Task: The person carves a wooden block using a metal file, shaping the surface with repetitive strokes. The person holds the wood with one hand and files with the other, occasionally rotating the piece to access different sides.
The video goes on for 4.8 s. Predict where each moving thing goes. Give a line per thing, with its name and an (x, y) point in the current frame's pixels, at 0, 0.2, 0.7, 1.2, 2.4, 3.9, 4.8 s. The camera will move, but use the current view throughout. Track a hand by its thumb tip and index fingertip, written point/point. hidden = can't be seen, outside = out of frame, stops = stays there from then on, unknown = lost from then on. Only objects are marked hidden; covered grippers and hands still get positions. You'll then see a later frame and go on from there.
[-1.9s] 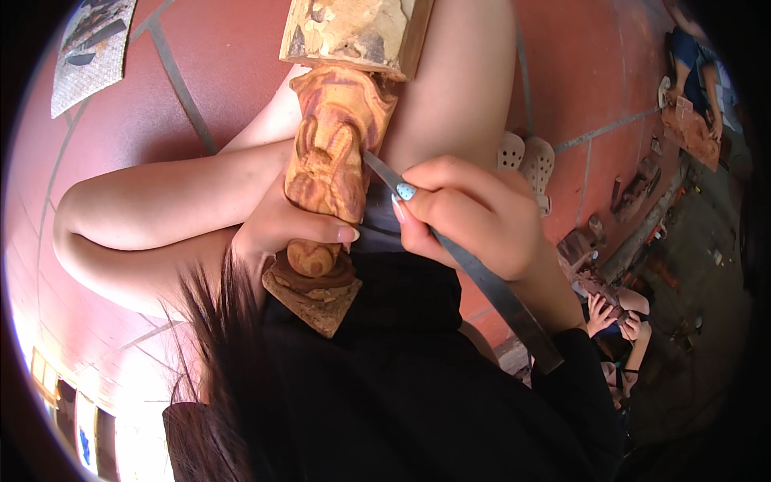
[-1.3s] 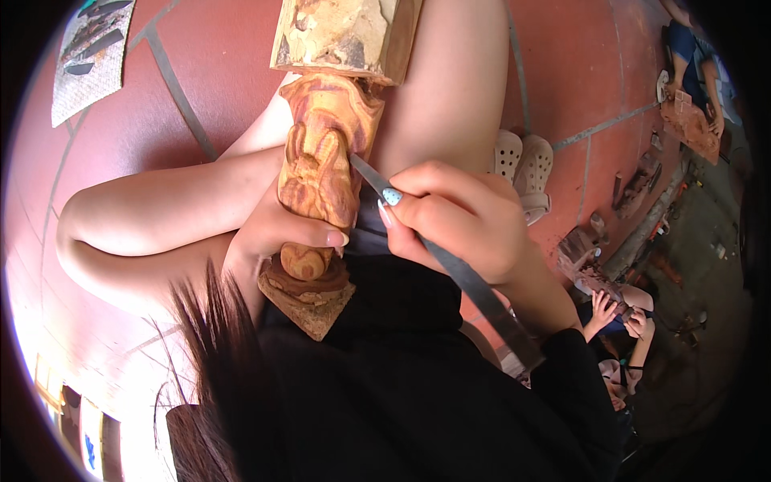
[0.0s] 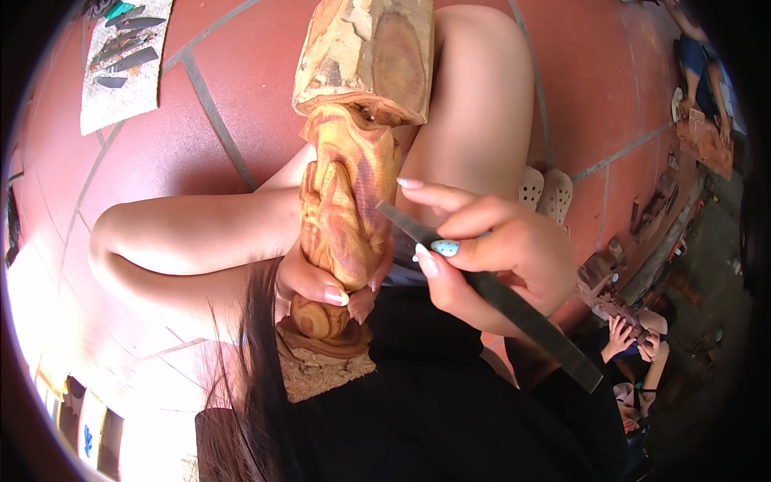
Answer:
carved wooden statue: (349, 171) (346, 172) (355, 168) (347, 171) (355, 173) (346, 239) (353, 250)
flat metal file: (489, 287) (478, 283) (473, 285) (478, 275) (481, 295) (353, 139) (371, 132)
left hand: (336, 295)/(372, 274) (341, 294)/(376, 261) (341, 287)/(387, 250) (335, 290)/(374, 253) (367, 290)/(387, 236) (338, 358)/(398, 303) (340, 377)/(381, 352)
right hand: (428, 250)/(447, 254) (411, 230)/(434, 243) (414, 223)/(438, 236) (410, 229)/(435, 240) (423, 240)/(450, 260) (318, 254)/(329, 232) (332, 213)/(316, 190)

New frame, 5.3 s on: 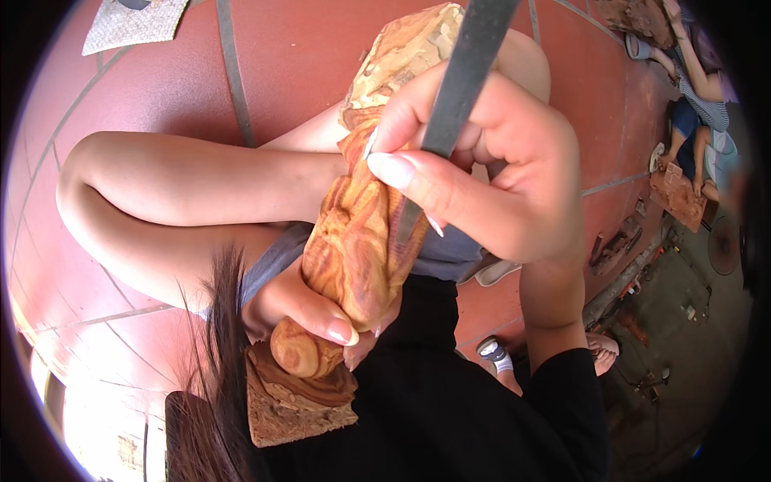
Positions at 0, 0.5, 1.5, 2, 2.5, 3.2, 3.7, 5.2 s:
carved wooden statue: (367, 211) (371, 210) (323, 218) (319, 231) (330, 239) (319, 167) (308, 188) (311, 211)
flat metal file: (458, 96) (468, 88) (582, 330) (576, 361) (615, 332) (607, 281) (602, 292) (471, 211)
left hand: (343, 339)/(376, 329) (349, 340)/(377, 331) (366, 385)/(376, 305) (358, 390)/(371, 299) (365, 403)/(376, 304) (375, 305)/(330, 172) (367, 332)/(299, 173) (360, 301)/(328, 216)
right hand: (396, 156)/(388, 134) (410, 129)/(403, 113) (488, 332)/(511, 301) (471, 343)/(513, 325) (552, 324)/(577, 308) (576, 265)/(536, 238) (568, 285)/(542, 255) (357, 177)/(366, 171)

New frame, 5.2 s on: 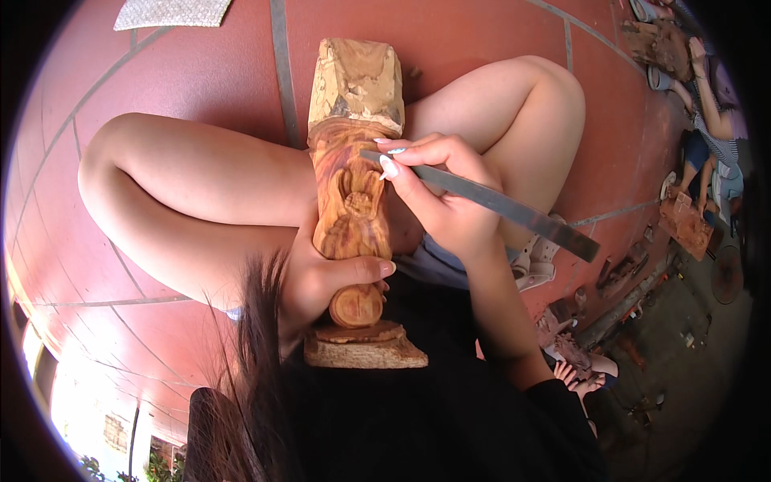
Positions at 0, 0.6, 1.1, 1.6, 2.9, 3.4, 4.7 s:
carved wooden statue: (351, 193) (355, 184) (356, 181) (358, 180) (397, 165) (443, 131) (398, 148)
flat metal file: (482, 195) (490, 185) (480, 196) (491, 199) (542, 214) hidden (612, 233)
left hand: (388, 269)/(361, 202) (390, 255)/(367, 199) (390, 251)/(375, 203) (386, 247)/(375, 200) (444, 219)/(413, 167) (514, 155)/(564, 163) (337, 80)/(330, 55)
right hand: (394, 165)/(402, 160) (398, 156)/(413, 155) (401, 159)/(414, 159) (411, 160)/(422, 162) (534, 167)/(487, 138) (702, 234)/(649, 158) (569, 202)/(548, 173)

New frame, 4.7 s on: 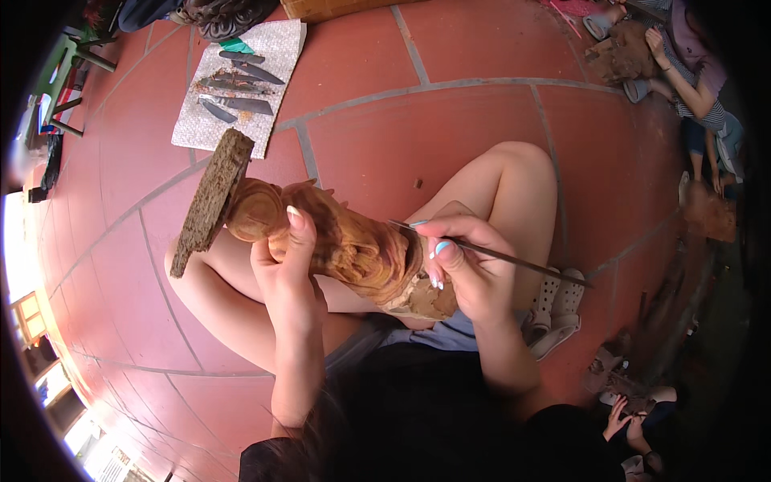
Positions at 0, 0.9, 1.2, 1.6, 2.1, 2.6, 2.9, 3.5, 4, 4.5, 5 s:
carved wooden statue: (335, 241) (354, 236) (357, 235) (359, 234) (365, 231) (359, 232) (347, 248) (353, 257) (376, 235) stops
flat metal file: (494, 254) (494, 203) (490, 199) (493, 194) (502, 189) (518, 200) (510, 223) (524, 255) (511, 299) (510, 305) (510, 307)
left hand: (291, 211)/(292, 194) (318, 198)/(297, 169) (315, 200)/(290, 171) (319, 200)/(287, 171) (328, 188)/(289, 163) (328, 189)/(294, 162) (300, 268)/(325, 200) (316, 269)/(331, 199) (355, 208)/(356, 174) (352, 204)/(354, 172) (363, 198)/(361, 171)
right hand: (441, 245)/(422, 231) (427, 232)/(426, 207) (427, 227)/(426, 204) (430, 226)/(427, 202) (437, 218)/(436, 195) (480, 204)/(459, 198) (464, 233)/(456, 221) (439, 242)/(448, 245) (450, 250)/(462, 259) (454, 252)/(471, 273) (452, 250)/(476, 276)

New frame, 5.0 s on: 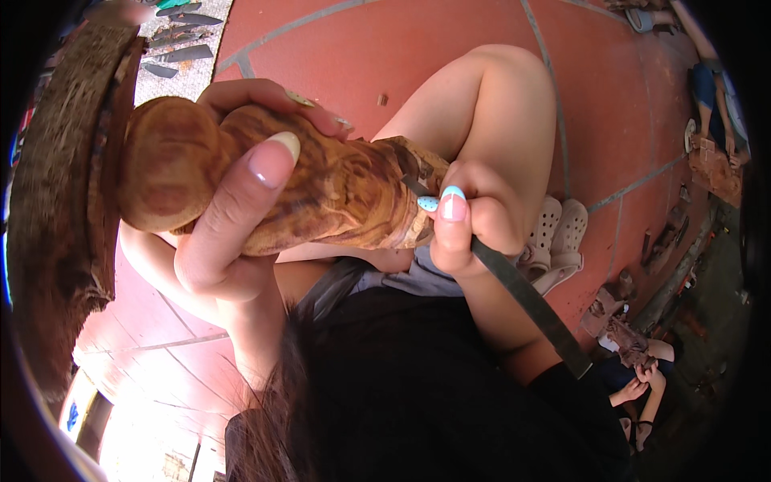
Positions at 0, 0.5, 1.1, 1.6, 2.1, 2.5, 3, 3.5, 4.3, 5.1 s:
carved wooden statue: (299, 190) (298, 187) (291, 192) (277, 200) (262, 201) (262, 204) (263, 202) (268, 189) (275, 141) (271, 169)
flat metal file: (501, 268) (500, 267) (520, 249) (492, 254) (475, 224) (493, 212) (492, 184) (492, 182) (483, 197) (470, 199)
left hand: (250, 148)/(275, 99) (250, 147)/(275, 98) (239, 153)/(269, 101) (201, 193)/(238, 119) (205, 187)/(218, 132) (179, 209)/(231, 122) (182, 206)/(234, 123) (195, 167)/(239, 106) (222, 69)/(266, 72) (196, 109)/(253, 102)
right hand: (421, 189)/(458, 220) (418, 189)/(456, 216) (435, 184)/(459, 217) (397, 208)/(409, 219) (382, 183)/(405, 218) (379, 182)/(411, 216) (384, 159)/(401, 200) (397, 149)/(410, 193) (392, 185)/(426, 180) (376, 190)/(415, 193)

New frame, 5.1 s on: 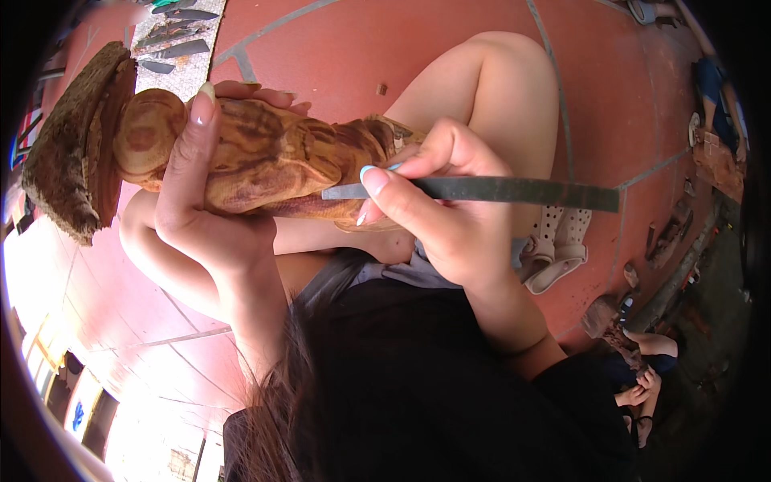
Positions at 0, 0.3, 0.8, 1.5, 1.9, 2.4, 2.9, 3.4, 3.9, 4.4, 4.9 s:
carved wooden statue: (267, 159) (269, 157) (272, 167) (278, 173) (279, 169) (286, 174) (285, 182) (283, 197) (282, 207) (276, 205) (274, 202)
flat metal file: (472, 188) (484, 189) (490, 198) (492, 210) (487, 217) (499, 217) (499, 232) (500, 233) (493, 243) (488, 245) (493, 218)
left hand: (190, 102)/(249, 92) (198, 94)/(256, 93) (193, 99)/(257, 101) (198, 104)/(264, 105) (203, 99)/(264, 103) (210, 100)/(263, 102) (203, 112)/(267, 110) (198, 148)/(248, 126) (200, 165)/(241, 134) (199, 160)/(228, 136) (186, 160)/(240, 133)
right hand: (375, 178)/(415, 182) (384, 171)/(420, 180) (399, 174)/(439, 183) (399, 179)/(440, 192) (388, 190)/(429, 201) (405, 186)/(446, 199) (406, 189)/(448, 203) (412, 195)/(453, 209) (403, 208)/(445, 225) (394, 213)/(431, 228) (395, 197)/(431, 209)

